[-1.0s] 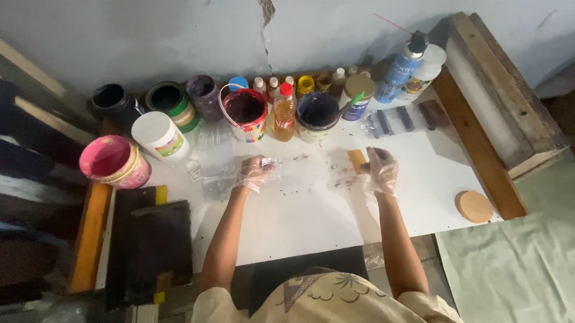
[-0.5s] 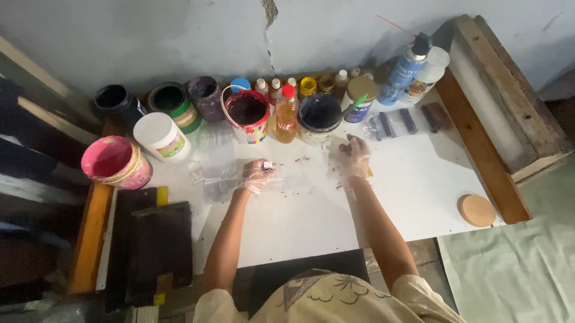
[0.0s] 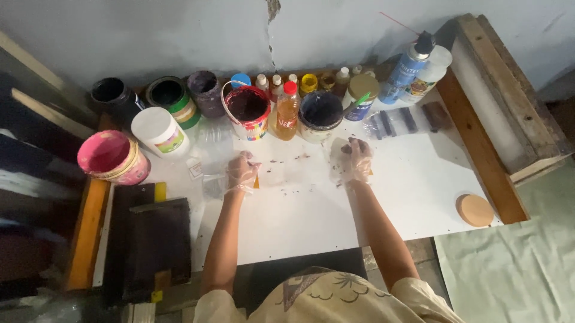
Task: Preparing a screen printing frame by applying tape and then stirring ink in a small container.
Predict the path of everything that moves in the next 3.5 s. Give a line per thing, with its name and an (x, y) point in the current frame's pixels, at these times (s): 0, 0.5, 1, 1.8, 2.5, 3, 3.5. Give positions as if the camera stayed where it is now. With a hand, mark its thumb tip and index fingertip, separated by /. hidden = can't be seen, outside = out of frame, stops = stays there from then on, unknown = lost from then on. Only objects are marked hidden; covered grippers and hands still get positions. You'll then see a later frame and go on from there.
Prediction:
clear tape strip with yellow ends: (301, 173) (306, 172) (307, 170) (302, 170) (296, 171) (297, 178) (294, 189)
left hand: (259, 163)/(251, 157) (280, 171)/(280, 167) (277, 171)/(275, 169) (250, 152)/(265, 153) (245, 153)/(256, 152) (242, 153)/(253, 155) (247, 190)/(258, 198)
right hand: (352, 137)/(350, 138) (352, 138)/(350, 138) (375, 141)/(370, 137) (367, 145)/(354, 143) (364, 149)/(357, 136) (359, 149)/(358, 141) (348, 156)/(344, 151)

